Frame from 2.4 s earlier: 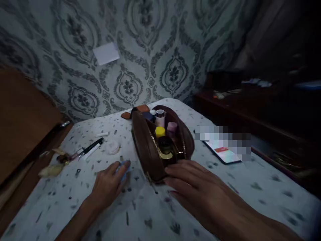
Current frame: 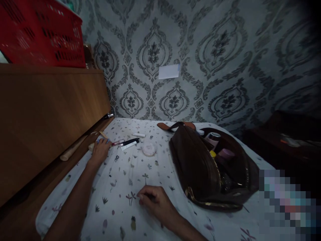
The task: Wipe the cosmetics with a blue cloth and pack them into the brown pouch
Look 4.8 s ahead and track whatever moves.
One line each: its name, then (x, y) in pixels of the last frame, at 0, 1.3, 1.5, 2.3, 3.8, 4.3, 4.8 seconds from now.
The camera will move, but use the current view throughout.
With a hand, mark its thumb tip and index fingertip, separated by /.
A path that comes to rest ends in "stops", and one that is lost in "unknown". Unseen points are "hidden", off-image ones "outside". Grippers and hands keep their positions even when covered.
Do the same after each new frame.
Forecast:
blue cloth: (103, 141) (145, 165) (147, 169) (143, 167) (150, 172) (151, 173) (145, 171)
small bottle with gold cap: hidden (146, 178) (146, 179) (145, 177) (156, 166) (162, 172) (152, 168)
left hand: (107, 146)/(112, 145) (149, 165)/(147, 172) (148, 163)/(142, 171) (147, 161)/(144, 166) (155, 174)/(159, 164) (157, 181)/(160, 165) (148, 162)/(151, 165)
right hand: (139, 196)/(137, 203) (149, 177)/(149, 182) (146, 185)/(149, 182) (147, 184)/(150, 180) (155, 175)/(152, 173) (156, 173)/(153, 169) (161, 169)/(159, 167)

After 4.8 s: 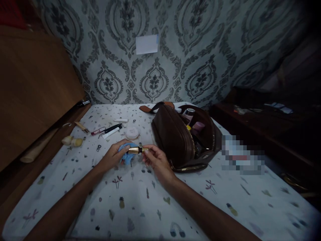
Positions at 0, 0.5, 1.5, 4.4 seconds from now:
blue cloth: (128, 154) (128, 152) (135, 166) hidden
small bottle with gold cap: (137, 150) (138, 152) (149, 160) hidden
brown leather pouch: (186, 137) (186, 137) (186, 137) (195, 135)
left hand: (130, 145)/(134, 147) (137, 156)/(138, 146) (142, 145)/(138, 155) (176, 176)/(178, 178)
right hand: (144, 149)/(143, 148) (146, 147)/(146, 156) (150, 166)/(150, 164) (216, 176)/(210, 164)

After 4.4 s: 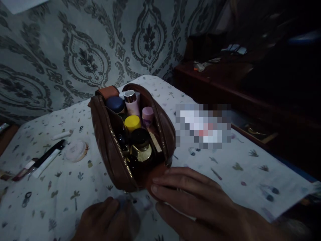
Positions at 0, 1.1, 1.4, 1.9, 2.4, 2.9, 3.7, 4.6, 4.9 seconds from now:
blue cloth: hidden (30, 192) outside outside (18, 191) (2, 189) (72, 155) (45, 194) (59, 191)
round pink compact: (76, 151) (76, 151) (76, 151) (76, 151) (76, 151) (76, 151) (83, 152) (75, 187) (79, 187)
brown leather pouch: (132, 136) (130, 143) stops
left hand: (120, 214)/(128, 210) (30, 186)/(37, 179) outside outside/(0, 191) (16, 193)/(28, 180) (17, 191)/(25, 174) (80, 160)/(74, 146) (49, 189)/(61, 182) (61, 199)/(68, 178)
right hand: (163, 208)/(145, 200) outside outside (65, 237)/outside (63, 239)/outside (64, 240)/outside (65, 229)/(58, 228) (74, 191)/(79, 172) (73, 192)/(80, 172)

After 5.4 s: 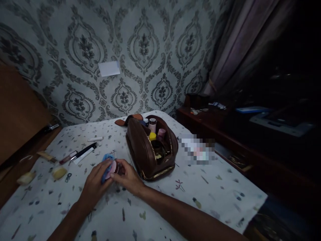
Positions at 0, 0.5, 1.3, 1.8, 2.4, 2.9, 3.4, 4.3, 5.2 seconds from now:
blue cloth: (107, 167) (105, 173) (141, 140) (143, 140) hidden hidden hidden hidden (139, 152)
round pink compact: (112, 168) (119, 170) hidden hidden (177, 137) (170, 149) (163, 154) (166, 137) (166, 125)
brown leather pouch: (151, 147) (151, 147) (151, 147) (151, 147) (150, 148) (150, 147) (148, 147) (151, 147) (158, 149)
left hand: (112, 175)/(112, 162) (108, 169)/(107, 164) (139, 130)/(152, 124) (143, 132)/(153, 130) (152, 186)/(166, 169) (152, 182)/(163, 171) (151, 181)/(162, 171) (146, 182)/(159, 170) (147, 130)/(147, 129)
right hand: (110, 175)/(113, 163) (108, 178)/(113, 165) (112, 203)/(107, 192) (114, 208)/(111, 195) (184, 143)/(177, 130) (173, 147)/(165, 147) (166, 151)/(161, 152) (171, 133)/(166, 129) (169, 134)/(166, 120)

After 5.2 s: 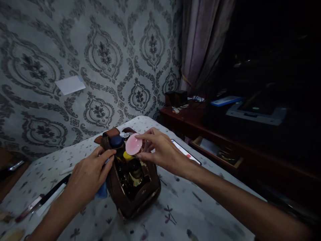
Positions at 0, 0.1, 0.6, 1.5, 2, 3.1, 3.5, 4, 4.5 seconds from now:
blue cloth: (102, 190) (102, 190) (101, 192) (103, 190) (104, 186) (97, 191) (93, 199) (59, 205) (55, 218)
round pink compact: (133, 144) (129, 144) (123, 151) (127, 157) (128, 160) hidden hidden (131, 159) (131, 159)
black cosmetic tube: (56, 187) (56, 187) (56, 187) (56, 187) (56, 187) (56, 187) (56, 187) (56, 187) (59, 197)
brown leather pouch: (132, 174) (132, 174) (131, 175) (132, 175) (132, 174) (129, 173) (127, 171) stops
left hand: (111, 157)/(116, 152) (110, 157)/(115, 152) (106, 160)/(113, 154) (108, 159)/(114, 153) (109, 160)/(114, 150) (95, 176)/(104, 165) (91, 188)/(100, 168) (44, 201)/(50, 191) (48, 205)/(52, 201)
right hand: (138, 155)/(132, 137) (133, 154)/(129, 139) (125, 159)/(125, 151) (130, 171)/(127, 154) (134, 174)/(129, 157) (122, 157)/(114, 159) (112, 163)/(107, 164) outside outside

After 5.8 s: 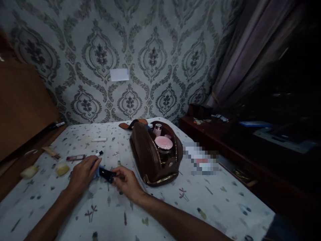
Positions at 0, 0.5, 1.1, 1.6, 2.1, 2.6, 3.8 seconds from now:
blue cloth: (96, 173) (92, 172) (97, 179) (102, 186) (113, 191) (97, 170) (97, 173)
black cosmetic tube: (106, 175) (105, 172) (106, 164) (108, 160) (108, 158) (106, 175) (107, 173)
left hand: (101, 160)/(101, 161) (96, 155)/(94, 160) (100, 167)/(100, 164) (108, 158)/(107, 162) (118, 175)/(119, 176) (100, 159)/(100, 161) (100, 161)/(100, 164)
right hand: (112, 178)/(111, 173) (114, 179)/(113, 171) (117, 177)/(112, 169) (108, 183)/(106, 176) (109, 183)/(113, 178) (109, 187)/(108, 178) (114, 174)/(116, 174)

